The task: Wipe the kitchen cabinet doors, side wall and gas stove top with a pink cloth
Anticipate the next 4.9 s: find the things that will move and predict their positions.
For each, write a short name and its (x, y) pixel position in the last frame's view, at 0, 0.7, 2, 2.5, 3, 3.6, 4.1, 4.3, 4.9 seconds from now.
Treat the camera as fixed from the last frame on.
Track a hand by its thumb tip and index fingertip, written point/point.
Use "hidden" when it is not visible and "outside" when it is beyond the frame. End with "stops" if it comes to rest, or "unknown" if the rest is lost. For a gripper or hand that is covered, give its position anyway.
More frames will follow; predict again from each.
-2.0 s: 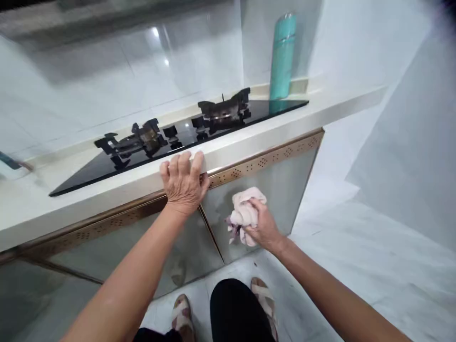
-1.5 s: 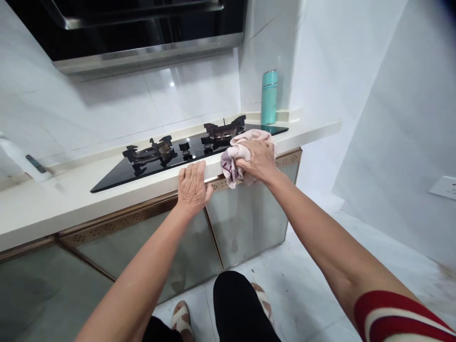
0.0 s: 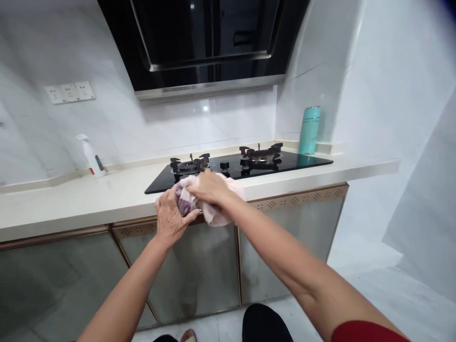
pink cloth: (208, 199) (217, 206) hidden (225, 192) (161, 198) (215, 197) (208, 195) (210, 197) (273, 173)
left hand: (197, 209)/(175, 185) (229, 206)/(223, 186) unknown
right hand: (188, 187)/(199, 184) (240, 180)/(238, 181) (242, 182)/(242, 186) (242, 181)/(243, 181) (241, 184)/(241, 184) (238, 186)/(242, 187) (191, 194)/(189, 179) (197, 191)/(199, 185) (258, 164)/(261, 161)

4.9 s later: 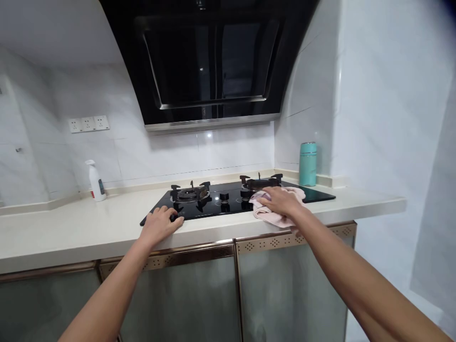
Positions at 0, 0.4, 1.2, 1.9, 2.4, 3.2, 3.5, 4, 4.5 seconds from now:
pink cloth: (276, 207) (279, 203) (282, 207) (265, 227) (263, 226) (202, 239) (223, 238) (276, 224) (220, 255)
left hand: (181, 218)/(177, 218) (179, 217)/(176, 217) (249, 230)/(241, 201) (247, 230)/(240, 203) (218, 235)/(213, 218) (176, 241)/(178, 232) (177, 238)/(180, 229) (183, 237)/(181, 228) (178, 265)/(175, 246)
right hand: (260, 197)/(264, 193) (265, 191)/(267, 191) (271, 195)/(270, 193) (258, 207)/(261, 206) (255, 213)/(257, 209) (183, 228)/(191, 225) (216, 227)/(219, 219) (263, 207)/(267, 208) (214, 259)/(207, 257)

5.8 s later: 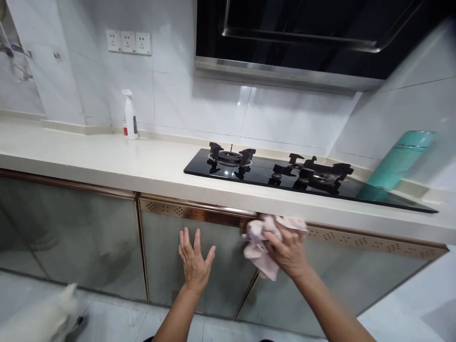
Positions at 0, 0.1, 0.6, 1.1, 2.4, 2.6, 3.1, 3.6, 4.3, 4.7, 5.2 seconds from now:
pink cloth: (267, 241) (298, 243) (259, 235) (259, 231) (194, 246) (177, 217) (206, 243) (173, 233) (155, 242) (206, 280) (157, 240)
left hand: (210, 246)/(198, 231) (209, 242)/(196, 228) (199, 241)/(195, 227) (198, 242)/(197, 227) (192, 240)/(178, 229) (193, 222)/(175, 210) (215, 257)/(215, 246) (187, 238)/(171, 227) (162, 242)/(143, 236) (208, 278)/(198, 263) (161, 235)/(141, 228)
right hand: (266, 238)/(264, 233) (288, 240)/(293, 233) (243, 242)/(251, 231) (242, 238)/(244, 225) (223, 272)/(226, 250) (248, 251)/(257, 235) (246, 244)/(255, 231) (246, 243)/(255, 230) (244, 242)/(254, 230) stops

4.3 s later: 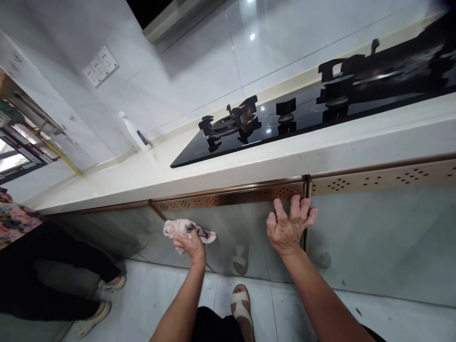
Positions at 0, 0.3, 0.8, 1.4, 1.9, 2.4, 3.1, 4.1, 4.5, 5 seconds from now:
pink cloth: (187, 232) (244, 255) (186, 230) (226, 247) (249, 233) (273, 258) (271, 229) (292, 236) (300, 238) (308, 209)
left hand: (192, 230)/(175, 229) (246, 253)/(232, 241) (188, 225)/(171, 224) (217, 238)/(215, 239) (264, 243)/(257, 228) (281, 274)/(272, 239) (238, 212)/(232, 198) (242, 211)/(234, 196) (244, 217)/(237, 201) (239, 225)/(242, 214)
right hand: (269, 215)/(273, 200) (269, 215)/(272, 200) (269, 215)/(272, 199) (268, 215)/(269, 198) (278, 224)/(273, 209) (268, 261)/(272, 237) (266, 240)/(256, 236) unknown

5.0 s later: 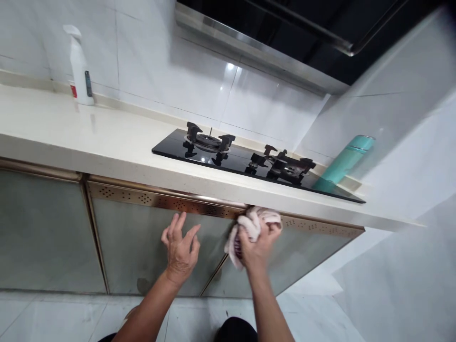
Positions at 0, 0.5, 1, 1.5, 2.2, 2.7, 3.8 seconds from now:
pink cloth: (249, 231) (215, 283) (205, 289) (171, 312) outside hidden (275, 224)
left hand: (192, 236)/(198, 226) (203, 242)/(206, 237) (204, 273)/(202, 269) (174, 278)/(183, 284) (184, 298)/(175, 287) (186, 297)/(178, 298) (208, 183)/(208, 169)
right hand: (242, 232)/(256, 221) (230, 255)/(222, 255) (229, 260)/(215, 263) (206, 279)/(201, 272) (201, 334)/(188, 317) unknown

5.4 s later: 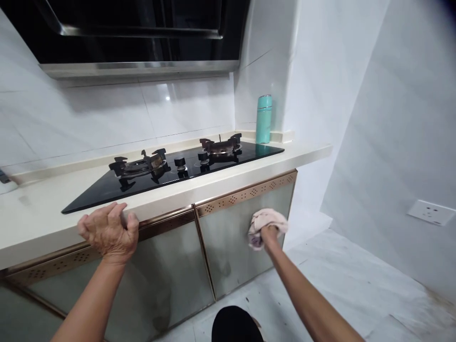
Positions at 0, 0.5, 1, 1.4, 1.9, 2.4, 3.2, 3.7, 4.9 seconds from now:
pink cloth: (266, 226) (257, 256) (247, 290) (233, 245) (193, 227) (105, 264) (246, 208) hidden (181, 313)
left hand: (132, 215)/(126, 205) (132, 215)/(126, 206) (133, 216)/(127, 207) (139, 237)/(129, 224) (149, 275)/(138, 266) (154, 281)/(147, 271) (162, 281)/(167, 277) (170, 275)/(169, 267) (177, 302)/(172, 289)

